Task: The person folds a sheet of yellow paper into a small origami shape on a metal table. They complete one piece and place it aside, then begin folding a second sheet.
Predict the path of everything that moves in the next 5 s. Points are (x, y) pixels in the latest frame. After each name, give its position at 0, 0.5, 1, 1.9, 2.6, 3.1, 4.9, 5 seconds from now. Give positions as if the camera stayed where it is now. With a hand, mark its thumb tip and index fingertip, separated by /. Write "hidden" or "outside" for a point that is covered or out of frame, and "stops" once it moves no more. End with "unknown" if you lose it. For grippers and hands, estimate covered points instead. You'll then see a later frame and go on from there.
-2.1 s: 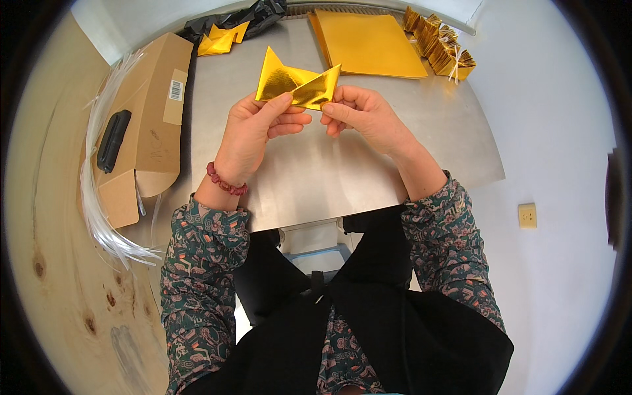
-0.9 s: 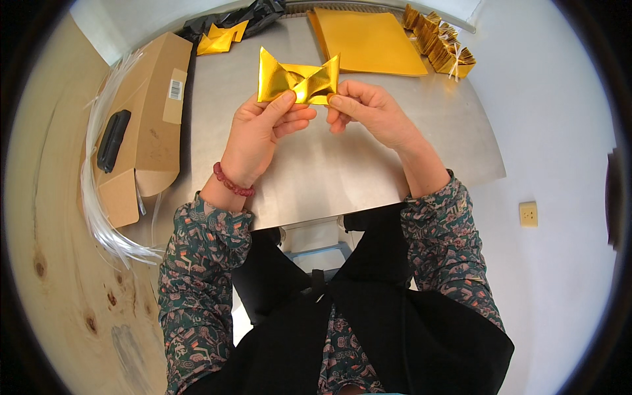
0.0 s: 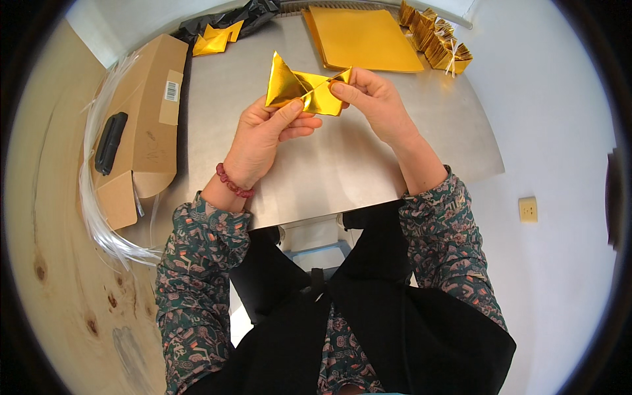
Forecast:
gold foil origami ingot: (307, 92) (307, 93) (306, 95) (304, 89) (299, 85) (306, 85) (302, 132) (301, 133)
left hand: (294, 101)/(304, 94) (297, 102)/(306, 96) (296, 103)/(305, 98) (289, 98)/(301, 94) (285, 94)/(297, 91) (296, 94)/(306, 91) (306, 190)/(295, 144) (305, 189)/(295, 144)
right hand: (334, 85)/(332, 95) (336, 82)/(336, 92) (340, 81)/(337, 87) (332, 88)/(330, 97) (326, 102)/(328, 103) (326, 100)/(321, 94) (324, 166)/(313, 143) (324, 166)/(313, 143)

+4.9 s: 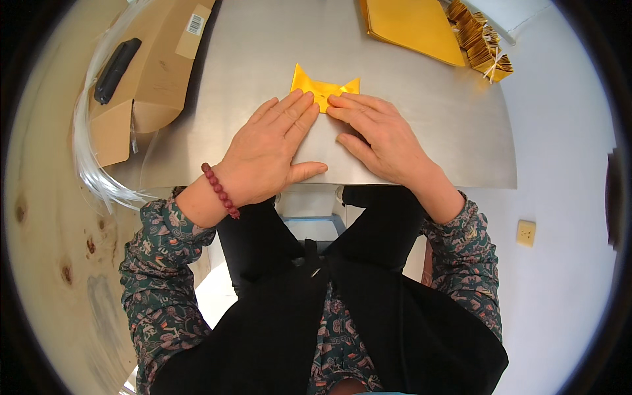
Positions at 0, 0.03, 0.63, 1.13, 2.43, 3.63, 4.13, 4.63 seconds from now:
gold foil origami ingot: (325, 96) (324, 96) (325, 96) (328, 95) (330, 91) (335, 87) (350, 77) (356, 72)
left hand: (315, 158)/(315, 106) (315, 157)/(315, 107) (292, 113)/(302, 94) (306, 131)/(310, 88) (324, 118)/(309, 67) (305, 79)/(294, 60) (339, 71)/(337, 56) (331, 63)/(336, 57)
right hand: (341, 137)/(334, 110) (341, 137)/(334, 110) (342, 138)/(324, 110) (340, 137)/(326, 108) (343, 134)/(330, 105) (346, 109)/(339, 90) (359, 95)/(359, 75) (369, 87)/(381, 82)

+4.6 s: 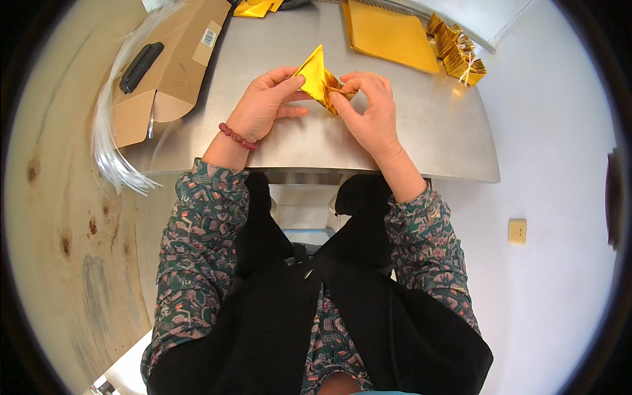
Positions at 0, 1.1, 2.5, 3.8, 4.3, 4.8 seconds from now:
gold foil origami ingot: (324, 85) (317, 81) (312, 101) (302, 123) (300, 130) (303, 131)
left hand: (302, 77)/(309, 73) (288, 69)/(304, 63) (287, 79)/(293, 86) (301, 165)/(303, 119) (292, 189)/(298, 138) (299, 187)/(299, 140)
right hand: (334, 97)/(345, 93) (356, 85)/(358, 62) (329, 100)/(327, 84) (336, 149)/(323, 130) (333, 157)/(321, 140) (324, 161)/(312, 134)

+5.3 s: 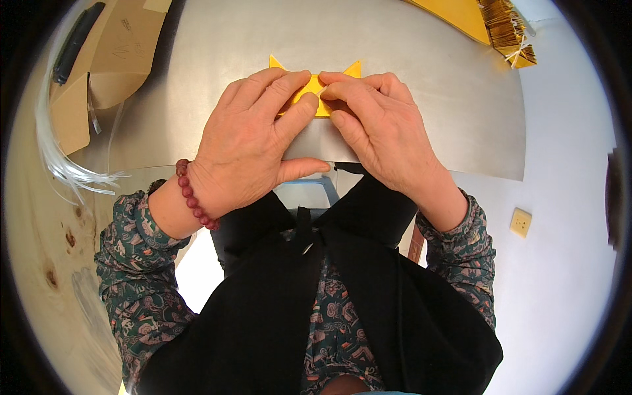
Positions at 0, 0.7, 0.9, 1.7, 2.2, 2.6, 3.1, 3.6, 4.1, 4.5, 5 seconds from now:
gold foil origami ingot: (315, 95) (317, 92) (321, 92) (325, 90) (325, 90) (319, 88) (316, 86) (312, 82) (299, 79) (296, 78) (301, 106)
left hand: (317, 163)/(313, 101) (327, 184)/(337, 106) (323, 185)/(340, 108) (322, 173)/(344, 104) (325, 171)/(341, 104) (344, 177)/(355, 105) (337, 175)/(355, 105) (334, 172)/(353, 102) (324, 163)/(338, 93) (320, 156)/(328, 85) (281, 123)/(288, 106)
right hand: (337, 117)/(330, 89) (357, 135)/(356, 92) (362, 132)/(363, 85) (371, 142)/(356, 104) (381, 136)/(360, 108) (380, 130)/(365, 98) (372, 123)/(360, 86) (366, 84)/(352, 54) (354, 103)/(339, 77) (345, 112)/(336, 81) (343, 111)/(336, 95)

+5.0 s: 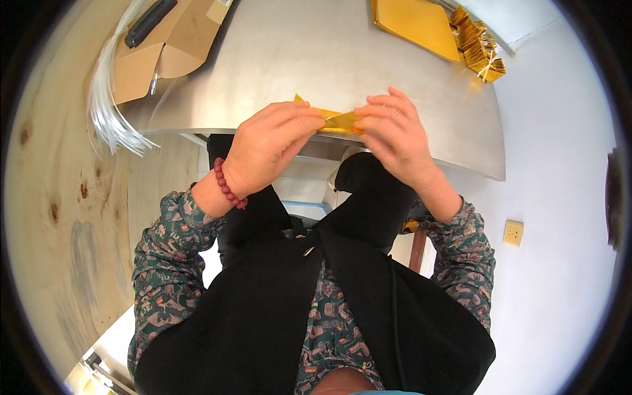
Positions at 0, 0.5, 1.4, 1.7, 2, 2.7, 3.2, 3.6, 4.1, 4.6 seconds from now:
gold foil origami ingot: (329, 119) (333, 102) (332, 109) (331, 103) (330, 104) (333, 100) (340, 116) (337, 30) (383, 5) (382, 14)
left hand: (311, 130)/(319, 116) (315, 135)/(323, 108) (314, 164)/(327, 116) (320, 161)/(327, 112) (323, 166)/(329, 119) (325, 152)/(335, 117) (331, 110)/(325, 79) (340, 26)/(328, 14) (395, 30)/(401, 23) (403, 48)/(407, 48)
right hand: (362, 130)/(358, 115) (346, 72)/(344, 65) (343, 100)/(336, 80) (347, 94)/(335, 78) (345, 94)/(334, 78) (359, 84)/(354, 63) (370, 84)/(363, 63) (401, 59)/(381, 42) (413, 27)/(408, 37) (412, 35)/(415, 51)

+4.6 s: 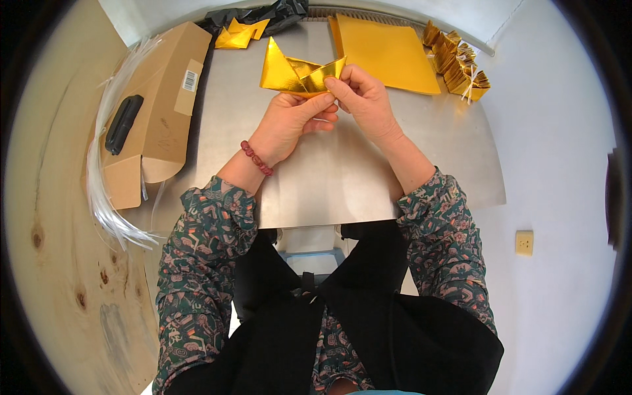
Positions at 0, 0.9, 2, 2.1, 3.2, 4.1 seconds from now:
stack of folded gold paper ingots: (239, 36) (239, 36) (239, 36) (239, 36) (254, 40) (266, 46)
left hand: (326, 95)/(332, 93) (331, 103)/(340, 108) (288, 73)/(294, 74) (285, 70)/(290, 73) (250, 44)/(232, 40) (267, 50)/(238, 43)
right hand: (328, 81)/(336, 92) (331, 81)/(329, 94) (329, 88)/(328, 92) (328, 87)/(327, 91) (308, 85)/(308, 88) (308, 88)/(307, 90)

